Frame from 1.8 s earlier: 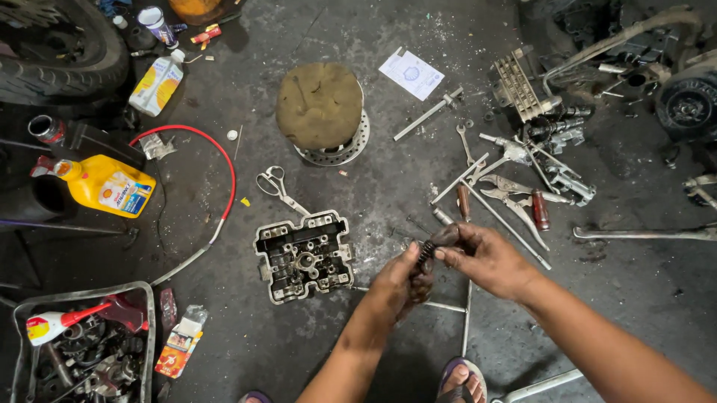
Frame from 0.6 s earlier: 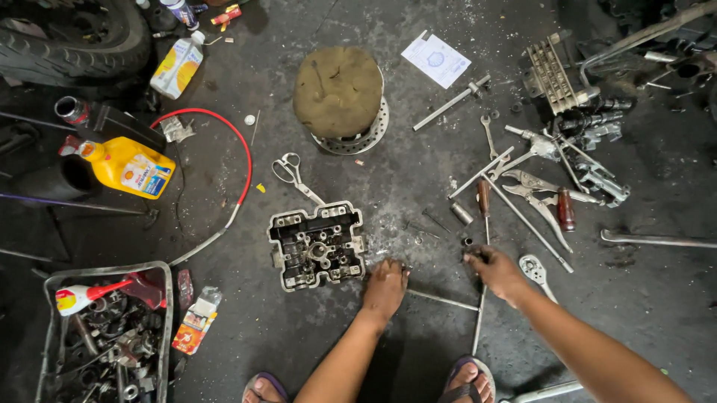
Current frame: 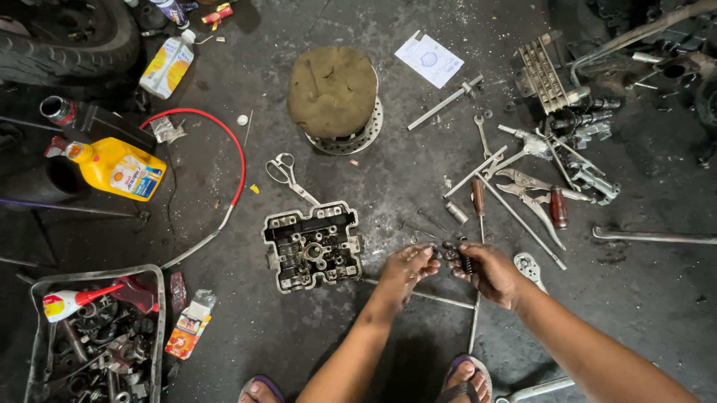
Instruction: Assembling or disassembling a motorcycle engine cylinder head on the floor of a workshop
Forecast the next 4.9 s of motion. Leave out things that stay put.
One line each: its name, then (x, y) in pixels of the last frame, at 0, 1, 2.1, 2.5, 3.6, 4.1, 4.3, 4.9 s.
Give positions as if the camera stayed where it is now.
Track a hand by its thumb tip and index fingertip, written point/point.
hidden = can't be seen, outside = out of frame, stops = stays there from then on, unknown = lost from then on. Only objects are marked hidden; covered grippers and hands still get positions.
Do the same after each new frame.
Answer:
metal engine cylinder head: (313, 249) (313, 249) (313, 249) (313, 249) (318, 246) (353, 240) stops
dark coiled valve spring: (467, 264) (486, 251) (480, 237) (477, 238) (468, 241) stops
left hand: (429, 250)/(433, 248) (416, 253)/(414, 243) (441, 245)/(443, 247) (359, 223)/(362, 223) (269, 218)/(273, 227) (325, 215)/(309, 205) (339, 219)/(321, 210) (315, 208)/(315, 207)
right hand: (461, 249)/(458, 248) (476, 241)/(476, 241) (477, 247)/(479, 235) (445, 216)/(446, 205) (354, 242)/(361, 233) (376, 234)/(387, 229) (382, 240)/(392, 235) (376, 238)/(394, 232)

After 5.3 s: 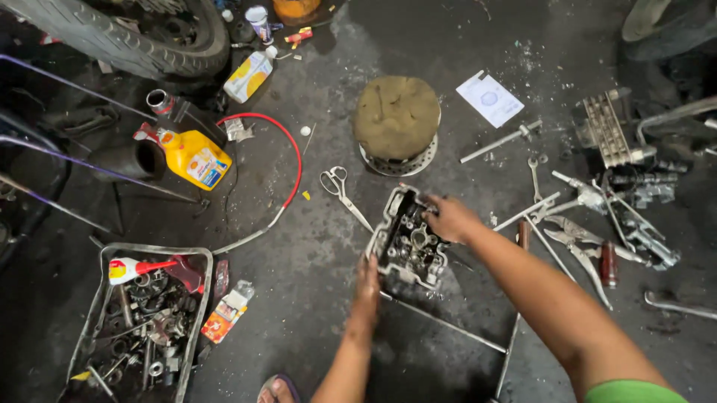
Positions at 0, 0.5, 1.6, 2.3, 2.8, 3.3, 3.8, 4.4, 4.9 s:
metal engine cylinder head: (410, 237) (419, 236) (411, 257) (417, 263) (420, 291) stops
long T-handle socket wrench: (459, 329) (459, 329) (459, 329) (489, 344) (540, 291) (525, 221) (520, 217) (553, 245) (533, 240)
chrome ratchet wrench: (574, 317) (574, 317) (574, 317) (574, 317) (574, 317) (574, 317) (597, 347) (649, 313) outside
left hand: (371, 254)/(367, 251) (385, 218)/(364, 208) (361, 240)/(356, 243) (425, 233)/(414, 227) (461, 266)/(465, 236) (523, 234)/(496, 247) (524, 233)/(492, 248) (550, 268)/(532, 272) (545, 262)/(555, 241)
right hand: (425, 214)/(425, 200) (438, 225)/(458, 210) (479, 283)/(482, 292) (514, 363)/(503, 353) (559, 316)/(575, 323) (647, 286)/(646, 289) (589, 369)/(591, 361) (617, 335)/(612, 339) (647, 306)/(666, 301)

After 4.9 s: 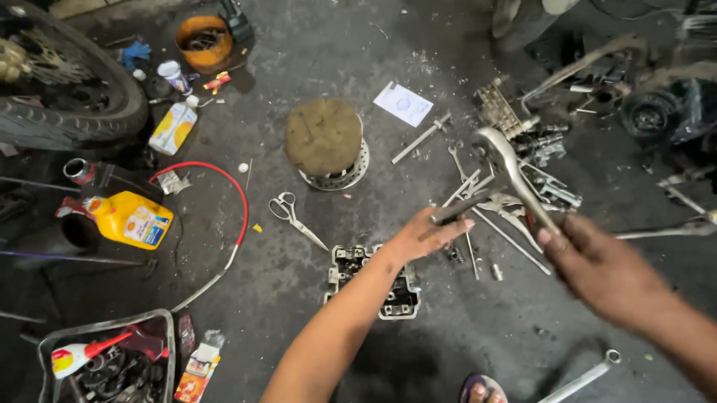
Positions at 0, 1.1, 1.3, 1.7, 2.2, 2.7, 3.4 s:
chrome ratchet wrench: (524, 188) (537, 198) (541, 191) (559, 189) (556, 200) (565, 198) (557, 195)
left hand: (471, 224)/(476, 206) (461, 204)/(478, 204) (452, 202)/(476, 205) (460, 206)/(481, 211) (455, 206)/(477, 208) stops
right hand: (546, 236)/(563, 229) (541, 242)/(528, 249) (543, 239)/(536, 250) (553, 237)/(556, 261) (543, 246)/(527, 251) (548, 245)/(539, 254) (547, 246)/(530, 254)

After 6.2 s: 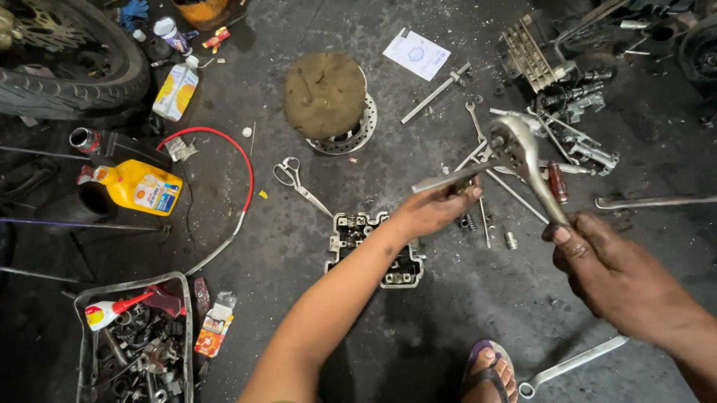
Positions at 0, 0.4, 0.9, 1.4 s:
long T-handle socket wrench: (455, 178) (457, 178) (458, 169) (437, 193)
chrome ratchet wrench: (540, 185) (678, 137) (586, 165) (520, 189)
left hand: (456, 178)/(475, 176) (445, 182)/(473, 178) (439, 179)/(462, 185) (430, 192)/(462, 201)
right hand: (556, 234)/(563, 262) (612, 209)/(601, 238) (594, 223)/(603, 245) (546, 242)/(546, 258)

